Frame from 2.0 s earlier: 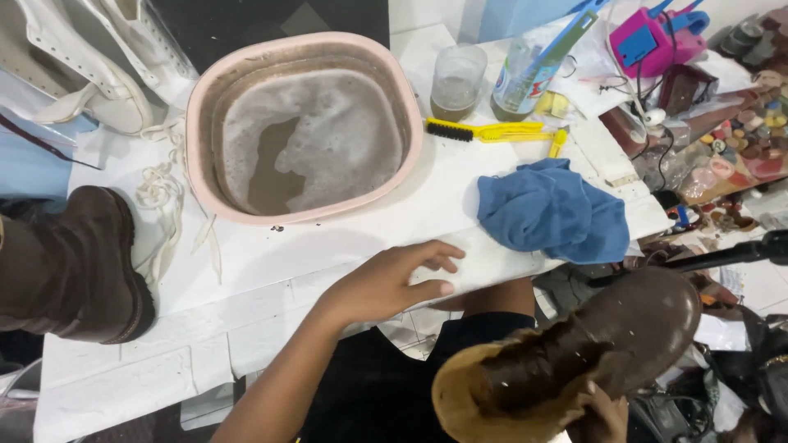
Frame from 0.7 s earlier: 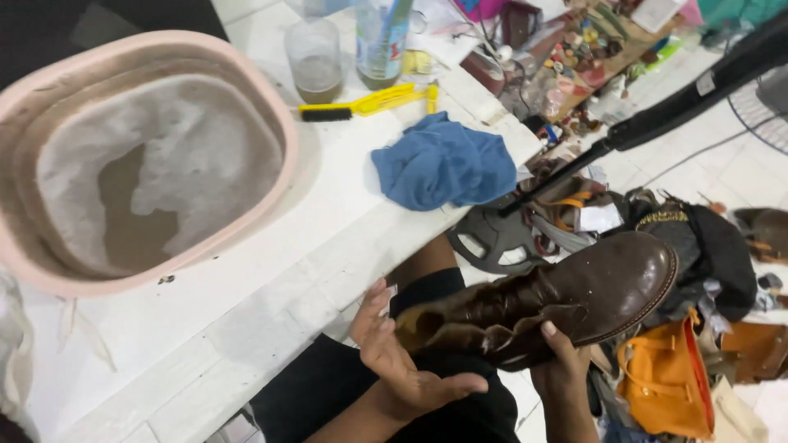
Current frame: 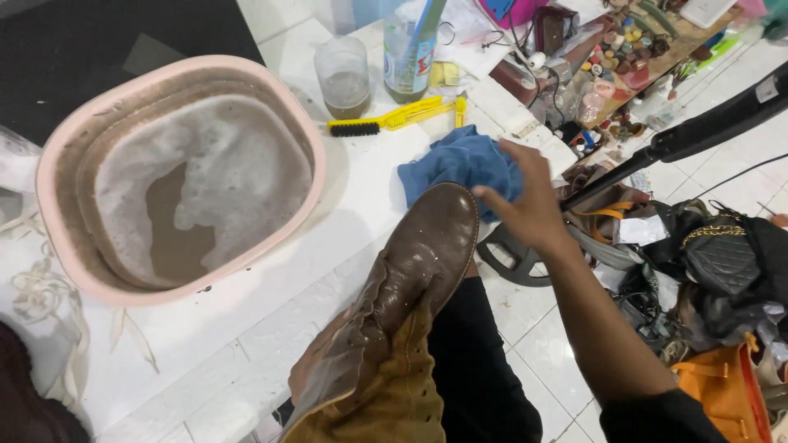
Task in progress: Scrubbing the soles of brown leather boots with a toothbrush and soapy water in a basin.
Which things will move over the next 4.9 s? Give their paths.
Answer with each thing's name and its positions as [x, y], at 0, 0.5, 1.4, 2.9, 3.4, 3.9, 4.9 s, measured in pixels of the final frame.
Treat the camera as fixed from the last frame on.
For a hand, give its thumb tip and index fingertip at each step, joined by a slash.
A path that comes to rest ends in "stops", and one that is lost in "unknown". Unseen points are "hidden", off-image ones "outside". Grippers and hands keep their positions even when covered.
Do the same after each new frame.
brown leather boot: [394, 308] [416, 303] [407, 312] [162, 341] [198, 333] [310, 291] outside
blue cloth: [462, 166] [537, 168] [533, 183] [419, 186] [471, 187] stops
left hand: [361, 417]/[335, 368] [352, 366]/[356, 309] [335, 330]/[355, 307] [129, 419]/[168, 351] [159, 413]/[203, 352] outside/[282, 400] [81, 406]/outside
right hand: [473, 200]/[488, 159] [536, 196]/[542, 193] [549, 137]/[557, 144] [465, 203]/[463, 186] [345, 234]/[349, 189] [316, 350]/[303, 296] outside

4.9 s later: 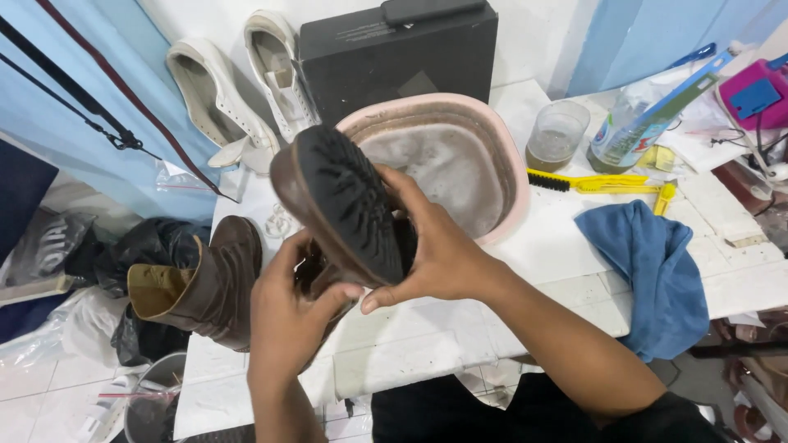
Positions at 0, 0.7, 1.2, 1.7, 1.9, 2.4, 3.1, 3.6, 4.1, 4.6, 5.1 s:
brown leather boot: [339, 221] [300, 215] [286, 166] [303, 164] [298, 168] [286, 180] [283, 174] [296, 173] [317, 159] [335, 181] [348, 184]
blue scrub brush with white bristles: [683, 92] [683, 92] [683, 92] [683, 92] [683, 92] [682, 95] [672, 90] [660, 75] [644, 56] [425, 144] [407, 147]
left hand: [367, 291]/[326, 241] [317, 257]/[288, 257] [312, 217]/[280, 215] [328, 209]/[279, 226] [321, 225]/[276, 227] [320, 228]/[278, 231] [318, 229]/[276, 232] [310, 234]/[292, 211] [312, 191]/[295, 198] [303, 158]/[325, 184] [330, 155]/[354, 155]
right hand: [359, 308]/[364, 168] [345, 297]/[336, 151] [488, 226]/[492, 191] [699, 102]/[726, 79] [681, 93]/[701, 93] [677, 74]/[701, 67] [686, 77]/[704, 71] unknown

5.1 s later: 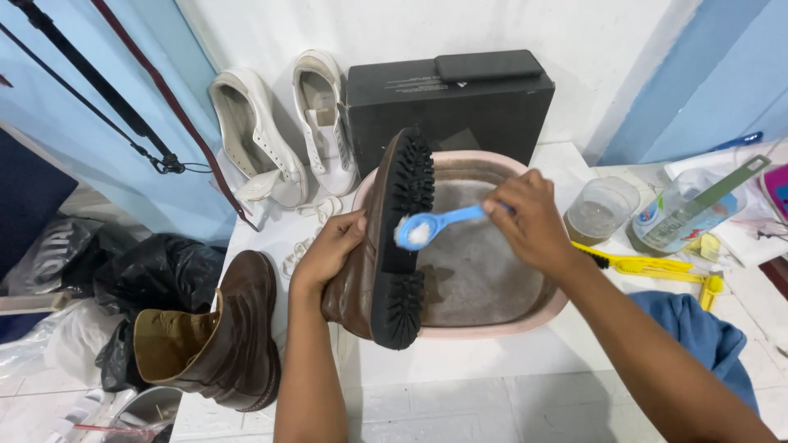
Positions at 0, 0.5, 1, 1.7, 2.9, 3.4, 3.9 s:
brown leather boot: [384, 246] [386, 251] [393, 256] [395, 266] stops
blue scrub brush with white bristles: [453, 218] [452, 217] [464, 210] [478, 175] [417, 249] [410, 252] [405, 267]
left hand: [372, 217]/[393, 214] [373, 218]/[392, 218] [388, 220]/[403, 222] [399, 222]/[407, 228] [393, 226]/[402, 235] stops
right hand: [478, 213]/[481, 217] [474, 220]/[483, 222] [485, 206]/[493, 210] [506, 176]/[520, 184] [469, 200]/[484, 201] [451, 223]/[479, 215] [446, 236]/[475, 228]

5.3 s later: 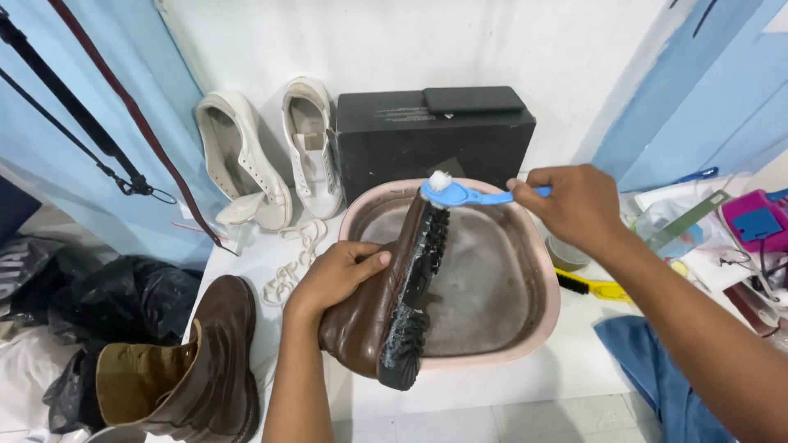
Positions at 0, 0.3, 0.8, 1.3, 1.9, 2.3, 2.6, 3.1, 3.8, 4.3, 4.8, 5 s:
brown leather boot: [392, 295] [395, 295] [392, 297] [388, 295] [391, 289] [389, 291] [387, 284] [393, 289] [402, 270] [400, 285] stops
blue scrub brush with white bristles: [485, 197] [468, 216] [483, 188] [489, 189] [478, 206] [490, 198] [482, 198] [482, 204] [473, 235] [474, 234] [481, 245] [468, 255]
left hand: [403, 253]/[398, 258] [403, 255]/[405, 260] [398, 256]/[404, 260] [386, 262]/[399, 258] [387, 257]/[398, 260] [382, 257]/[394, 257] [382, 256]/[395, 253] [391, 252]/[399, 256] [389, 250]/[400, 263] [389, 255]/[400, 265] [393, 257]/[381, 268] [391, 258]/[383, 268]
right hand: [512, 186]/[531, 208] [490, 196]/[511, 214] [510, 168]/[540, 192] [511, 186]/[526, 202] [507, 201]/[514, 213] [499, 201]/[509, 203] [488, 208]/[498, 211] [492, 207]/[504, 214] [491, 232]/[496, 228] [494, 238]/[497, 229] [490, 255]/[498, 245] [484, 258]/[493, 248]

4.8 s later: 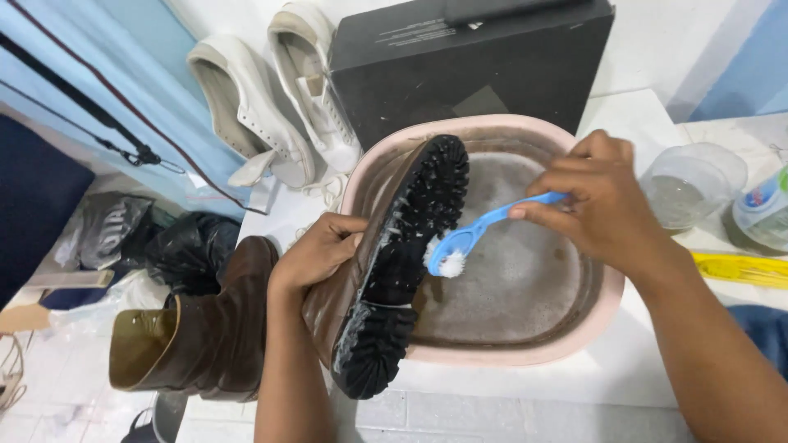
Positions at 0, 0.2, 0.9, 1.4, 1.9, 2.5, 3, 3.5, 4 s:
blue scrub brush with white bristles: [492, 218] [474, 231] [489, 225] [518, 183] [476, 224] [484, 198] [491, 196] [553, 147] [523, 175]
left hand: [364, 237]/[365, 244] [365, 236]/[369, 243] [364, 235]/[379, 251] [371, 241]/[390, 239] [376, 241]/[395, 236] [375, 244]/[400, 244] [385, 239]/[402, 236] stops
right hand: [503, 233]/[518, 218] [494, 237]/[511, 221] [501, 235]/[518, 220] [533, 189]/[553, 195] [507, 210]/[527, 208] [517, 189]/[529, 190] [527, 178]/[544, 192] [569, 152]/[587, 160] [537, 184]/[560, 186]

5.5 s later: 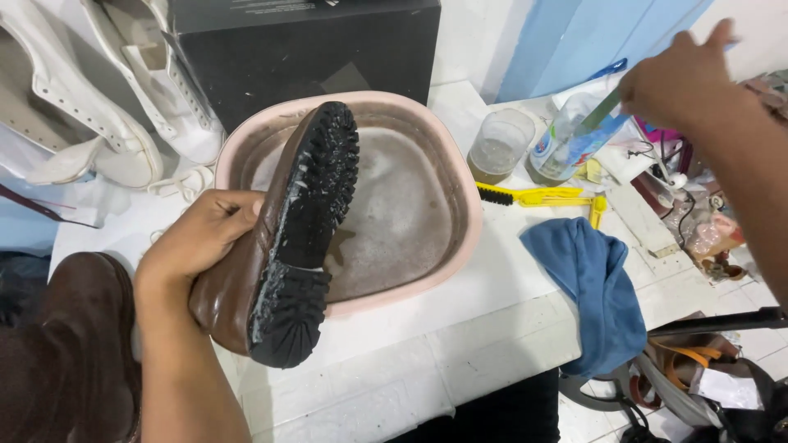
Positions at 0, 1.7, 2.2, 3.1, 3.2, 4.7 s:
blue scrub brush with white bristles: [630, 105] [619, 67] [362, 151] [383, 151] [399, 119] [404, 125]
left hand: [266, 207]/[292, 219] [277, 190]/[296, 198] [258, 175]/[284, 195] [279, 184]/[287, 213] [277, 183]/[273, 222] [279, 188]/[298, 202]
right hand: [629, 99]/[635, 103] [642, 61]/[660, 59] [379, 140]/[388, 134] [408, 139]/[409, 131] [414, 124]/[415, 123] [412, 126]/[417, 123]

